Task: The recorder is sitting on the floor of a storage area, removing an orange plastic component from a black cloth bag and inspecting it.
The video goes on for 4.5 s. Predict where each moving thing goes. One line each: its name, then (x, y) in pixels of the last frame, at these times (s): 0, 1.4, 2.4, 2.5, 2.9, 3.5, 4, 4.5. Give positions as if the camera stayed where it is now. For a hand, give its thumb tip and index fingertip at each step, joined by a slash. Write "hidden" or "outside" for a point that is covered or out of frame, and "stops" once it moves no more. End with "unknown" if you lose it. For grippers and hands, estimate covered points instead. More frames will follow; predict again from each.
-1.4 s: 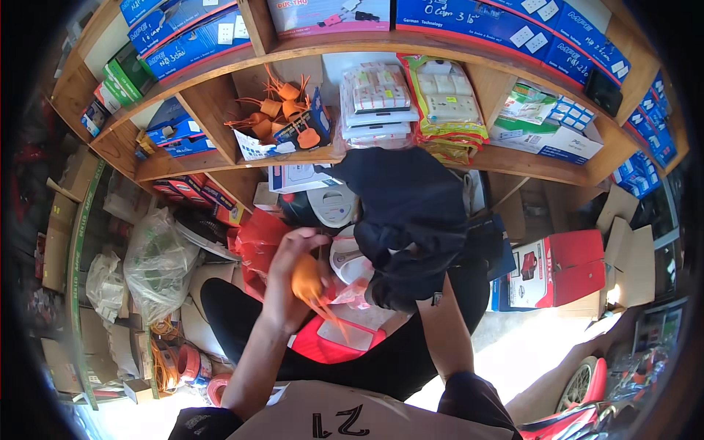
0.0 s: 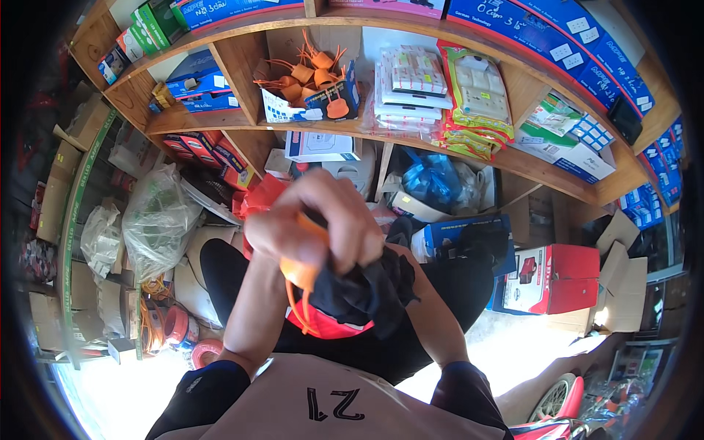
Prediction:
orange lamp socket with wires: (304, 255) (332, 185) (336, 172) (333, 171) (276, 149) (306, 157) (335, 166) (233, 134)
black cloth bag: (363, 288) (367, 223) (381, 215) (377, 220) (354, 222) (371, 208) (374, 217) (381, 224)
left hand: (318, 282)/(332, 280) (360, 159)/(350, 171) (359, 168)/(356, 162) (354, 162)/(353, 171) (290, 123)/(296, 143) (346, 150)/(332, 171) (357, 160)/(357, 156) (213, 126)/(244, 116)
right hand: (348, 257)/(346, 229) (338, 223)/(336, 203) (352, 203)/(348, 194) (350, 208)/(347, 198) (324, 214)/(328, 213) (338, 204)/(339, 188) (347, 210)/(340, 197) (356, 206)/(355, 210)

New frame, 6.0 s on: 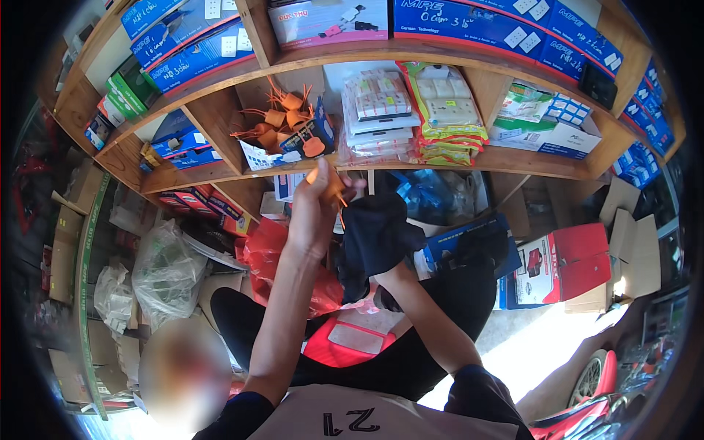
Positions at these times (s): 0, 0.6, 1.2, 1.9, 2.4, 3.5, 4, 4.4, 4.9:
orange lamp socket with wires: (327, 183) (320, 189) (326, 207) hidden hidden (316, 202) (322, 207) (351, 188) (332, 201)
black cloth bag: (374, 240) (368, 237) (357, 234) (368, 226) (377, 231) (359, 238) (339, 245) (361, 234) (345, 242)
left hand: (314, 158)/(333, 171) (312, 180)/(314, 173) (332, 200)/(325, 194) (314, 188)/(321, 185) (333, 214)/(334, 201) (337, 204)/(324, 187) (339, 199)/(328, 201) (365, 197)/(347, 174) (352, 200)/(326, 191)
right hand: (344, 231)/(344, 216) (342, 242)/(339, 225) (334, 244)/(337, 223) (334, 221)/(337, 217) (349, 230)/(351, 222) (341, 223)/(336, 218) (342, 251)/(335, 231) (350, 222)/(345, 208) (352, 248)/(343, 227)

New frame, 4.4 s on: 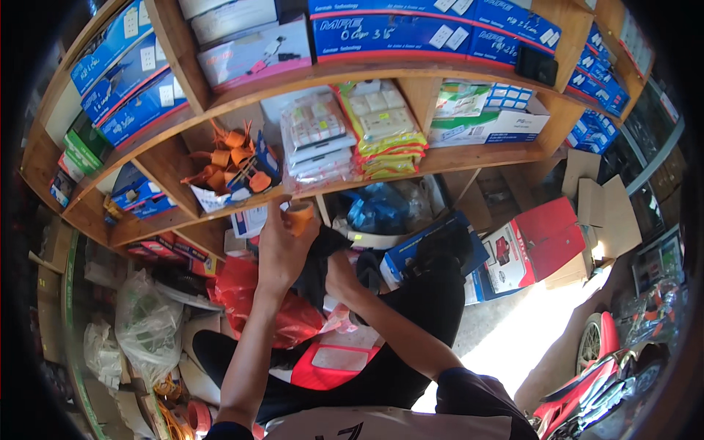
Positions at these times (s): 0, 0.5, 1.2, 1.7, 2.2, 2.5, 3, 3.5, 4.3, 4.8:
orange lamp socket with wires: (298, 218) (283, 233) (274, 245) (284, 239) (278, 225) (245, 221) (276, 243) (282, 234) (292, 244) (222, 252)
black cloth bag: (319, 258) (306, 269) (300, 284) (312, 270) (313, 275) (311, 283) (317, 264) (313, 278) (313, 265) (343, 272)
left hand: (312, 224)/(292, 205) (301, 229)/(276, 223) (276, 228)/(282, 227) (279, 229)/(281, 231) (255, 210)/(264, 210) (231, 198)/(224, 206) (287, 222)/(277, 222) (290, 230)/(289, 213) (295, 251)/(300, 229) (219, 249)/(220, 238)
right hand: (306, 249)/(299, 237) (314, 273)/(301, 255) (292, 281)/(287, 260) (297, 271)/(294, 254) (300, 261)/(299, 247) (317, 246)/(302, 259) (297, 260)/(298, 252) (301, 259)/(298, 246) (300, 261)/(303, 241) (330, 248)/(327, 236)

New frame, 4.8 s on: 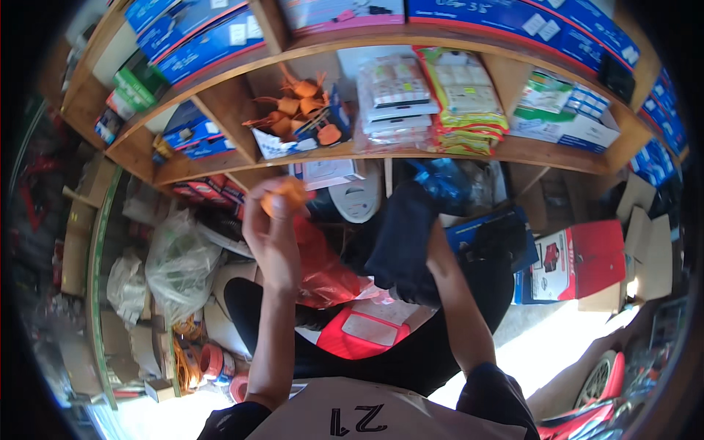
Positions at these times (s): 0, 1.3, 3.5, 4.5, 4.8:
orange lamp socket with wires: (283, 199) (371, 189) (369, 185) (382, 178) (387, 174)
black cloth bag: (400, 242) (387, 221) (406, 199) (399, 214) (406, 199)
left hand: (281, 195)/(283, 184) (380, 169)/(375, 162) (381, 192)/(368, 173) (386, 187)/(378, 166) (395, 187)/(382, 166)
right hand: (392, 214)/(391, 202) (370, 218)/(376, 186) (387, 199)/(390, 177) (389, 200)/(382, 195) (392, 196)/(387, 189)

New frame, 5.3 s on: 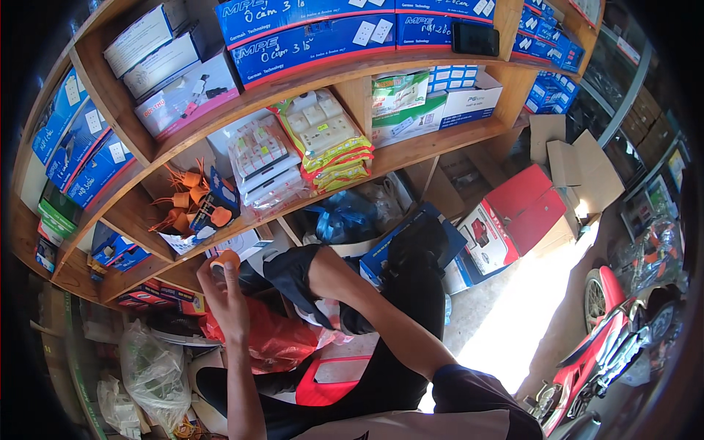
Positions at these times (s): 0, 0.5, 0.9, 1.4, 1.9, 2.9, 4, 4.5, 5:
orange lamp socket with wires: (225, 264) (217, 293) (249, 282) (264, 295) (264, 270) (235, 287) (325, 331) (234, 287) (275, 266)
black cloth bag: (293, 277) (308, 289) (294, 307) (294, 304) (303, 281) (329, 282) (315, 277) (320, 282) (311, 287)
left hand: (223, 266)/(220, 259) (199, 274)/(221, 277) (235, 261)/(262, 262) (262, 264)/(277, 261) (265, 267)/(256, 248) (202, 284)/(250, 273) (350, 337)/(337, 318) (241, 275)/(250, 276) (257, 274)/(248, 263)
right hand: (297, 278)/(291, 267) (323, 286)/(319, 285) (263, 296)/(262, 304) (273, 298)/(267, 283) (267, 276)/(266, 258) (317, 282)/(309, 264) (284, 279)/(278, 262) (300, 282)/(290, 269) (282, 289)/(276, 273)

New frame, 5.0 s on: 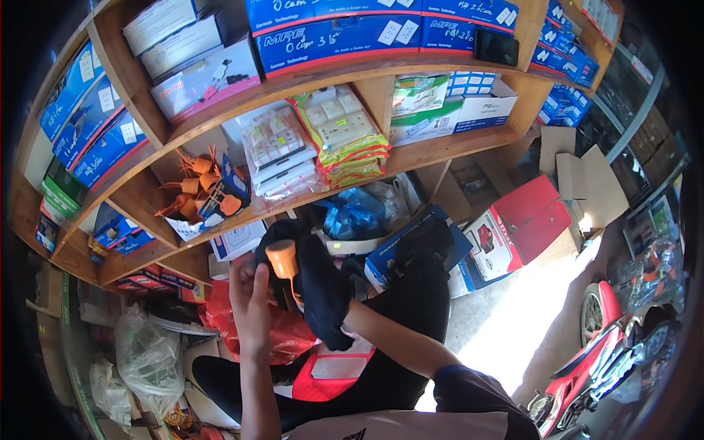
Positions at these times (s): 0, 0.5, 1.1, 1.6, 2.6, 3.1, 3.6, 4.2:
orange lamp socket with wires: (283, 258) (275, 267) hidden hidden (298, 264) (287, 264) (287, 265) hidden
black cloth bag: (318, 282) (308, 279) (303, 281) (301, 273) (318, 285) (317, 273) (315, 275) (309, 272)
left hand: (266, 266)/(258, 254) (283, 283)/(275, 262) (279, 283)/(280, 279) (277, 282)/(270, 259) (296, 277)/(295, 269) (286, 262)/(290, 261) (282, 256)/(291, 264) (269, 254)/(281, 266)
right hand: (289, 282)/(283, 266) (279, 284)/(274, 273) (279, 277)/(276, 271) (277, 274)/(274, 269) (278, 276)/(280, 263) (277, 283)/(276, 248) (275, 281)/(280, 248) (275, 274)/(269, 262)

